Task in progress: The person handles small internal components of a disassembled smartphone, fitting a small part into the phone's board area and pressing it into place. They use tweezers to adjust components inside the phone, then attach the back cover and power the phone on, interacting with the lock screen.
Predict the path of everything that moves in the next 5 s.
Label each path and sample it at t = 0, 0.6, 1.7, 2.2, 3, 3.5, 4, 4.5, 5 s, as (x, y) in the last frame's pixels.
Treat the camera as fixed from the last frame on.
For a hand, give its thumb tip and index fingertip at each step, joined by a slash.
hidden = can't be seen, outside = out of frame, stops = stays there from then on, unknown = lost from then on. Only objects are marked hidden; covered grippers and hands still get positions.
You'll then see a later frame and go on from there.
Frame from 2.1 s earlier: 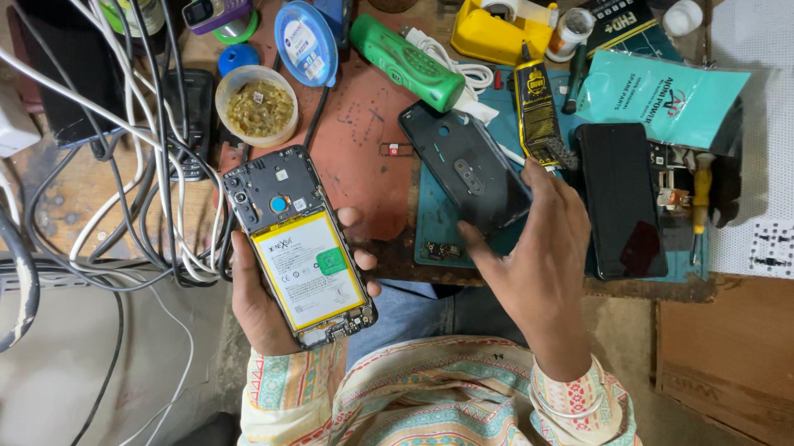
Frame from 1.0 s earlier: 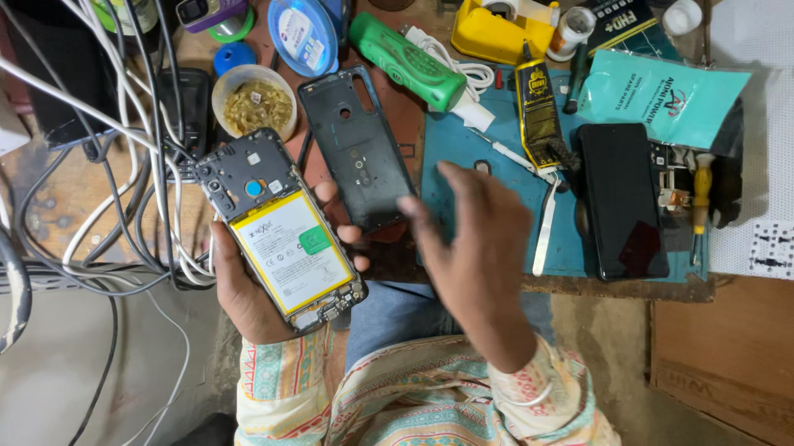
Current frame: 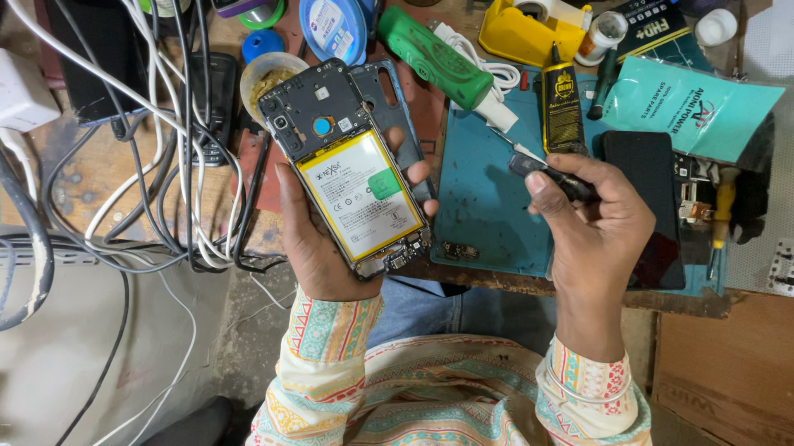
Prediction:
opened smartphone with yellow-edged battery: (346, 170) (347, 162) (373, 143) (373, 142) (368, 149) (369, 148) (378, 153) (361, 144) (373, 145)
small black speaker module: (551, 177) (524, 185) (528, 194) (532, 195) hidden hidden hidden (518, 205) (453, 238)
left hand: (269, 172)/(357, 123) (270, 168)/(354, 110) (250, 195)/(372, 95) (245, 195)/(376, 95) (232, 209)/(377, 103) (240, 209)/(382, 106) (257, 208)/(390, 107) (241, 197)/(376, 102) (256, 193)/(377, 91)
right hand: (535, 178)/(554, 158) (522, 195)/(555, 148) (537, 197)/(577, 176) (543, 195)/(580, 174) (467, 242)/(463, 236) (489, 241)/(471, 246) (471, 240)/(465, 234) (516, 226)/(518, 210) (464, 248)/(494, 200)

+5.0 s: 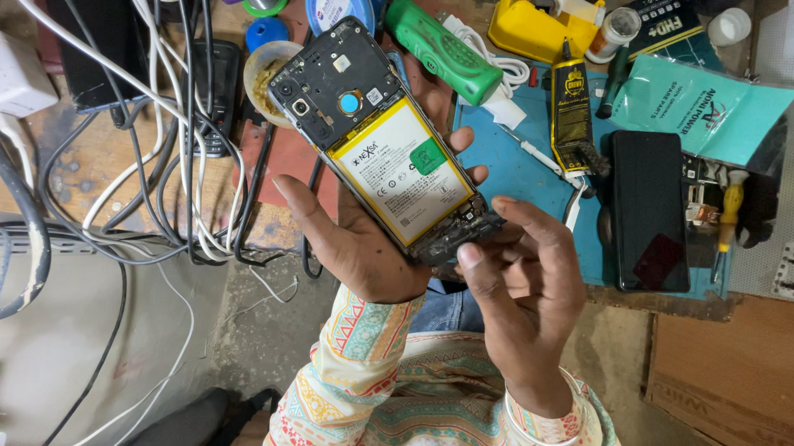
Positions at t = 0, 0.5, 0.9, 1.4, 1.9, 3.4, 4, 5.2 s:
opened smartphone with yellow-edged battery: (378, 139) (376, 139) (367, 143) (404, 130) (403, 143) (403, 153) (400, 152) (409, 172)
small black speaker module: (459, 235) (448, 233) (444, 231) (481, 233) (459, 249) (461, 270) (457, 272) hidden
left hand: (259, 185)/(384, 84) (260, 188)/(383, 92) (262, 193)/(376, 106) (434, 237)/(419, 164) (428, 262)/(427, 200) (446, 274)/(422, 188) (451, 285)/(430, 197) (458, 310)/(417, 196)
right hand: (469, 246)/(500, 198) (456, 252)/(489, 201) (428, 245)/(481, 190) (470, 245)/(481, 221) (504, 233)/(491, 221) (480, 287)/(477, 257) (496, 274)/(487, 253) (487, 267)/(479, 251)

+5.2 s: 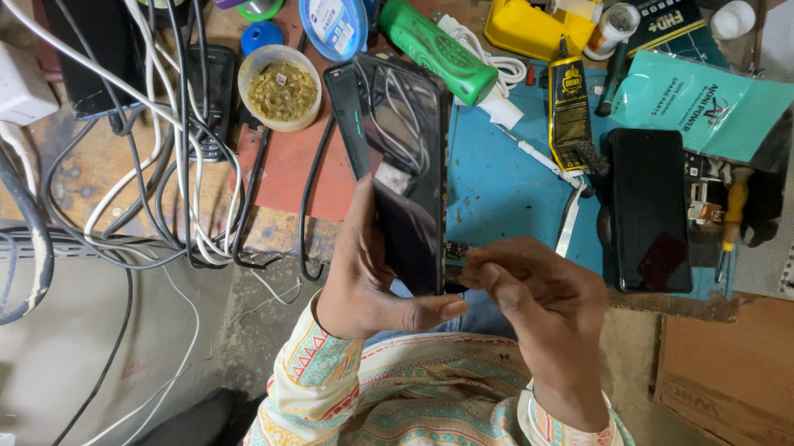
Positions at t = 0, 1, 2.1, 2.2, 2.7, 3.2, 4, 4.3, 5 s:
opened smartphone with yellow-edged battery: (407, 173) (438, 197) (432, 189) (432, 193) (429, 198) (428, 199) (412, 179) (389, 175) (417, 166)
left hand: (457, 311)/(415, 197) (456, 319)/(397, 151) (463, 296)/(377, 144) (463, 303)/(382, 147) (453, 314)/(388, 152) (452, 315)/(387, 152) (451, 274)/(342, 140) (456, 265)/(333, 142) (423, 253)/(366, 136)
right hand: (486, 267)/(478, 252) (499, 235)/(490, 211) (499, 221)/(479, 203) (499, 221)/(486, 200) (491, 227)/(480, 207) (487, 228)/(477, 210) (467, 242)/(441, 229) (448, 279)/(430, 235) (462, 269)/(456, 219)

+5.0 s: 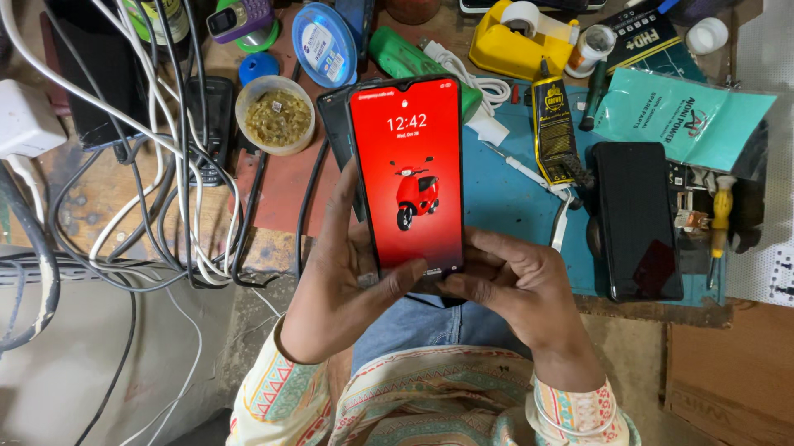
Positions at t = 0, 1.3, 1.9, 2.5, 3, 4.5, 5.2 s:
opened smartphone with yellow-edged battery: (411, 183) (406, 187) (380, 197) (275, 226) (276, 220) (321, 209) (341, 208)
left hand: (418, 268)/(360, 156) (424, 269)/(408, 190) (463, 278)/(338, 176) (339, 312)/(300, 180) (356, 290)/(268, 177) (394, 272)/(302, 179) (404, 277)/(318, 178)
right hand: (459, 282)/(452, 233) (461, 285)/(462, 236) (444, 306)/(455, 256) (524, 270)/(541, 239) (452, 281)/(467, 254) (441, 168)/(442, 152) (411, 160)/(419, 152)

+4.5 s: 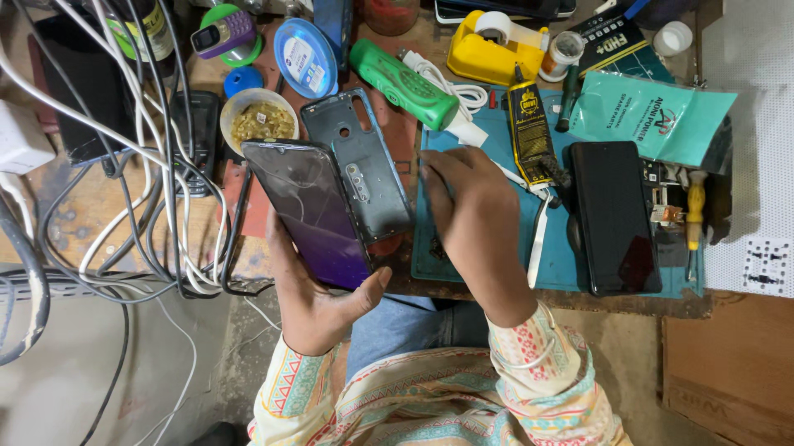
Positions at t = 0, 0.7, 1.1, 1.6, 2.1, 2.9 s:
opened smartphone with yellow-edged battery: (310, 217) (330, 215) (418, 278) (432, 265) stops
small SIM card tray: hidden (399, 164) (488, 187) (486, 258) hidden hidden
left hand: (384, 276)/(291, 188) (394, 281)/(307, 186) (385, 315)/(399, 236) (377, 272)/(440, 237) (377, 272)/(442, 235) (367, 269)/(436, 230)
right hand: (427, 173)/(428, 157) (398, 166)/(405, 158) (505, 198)/(504, 180) (499, 264)/(489, 243) (488, 279)/(469, 246) (486, 271)/(478, 253)

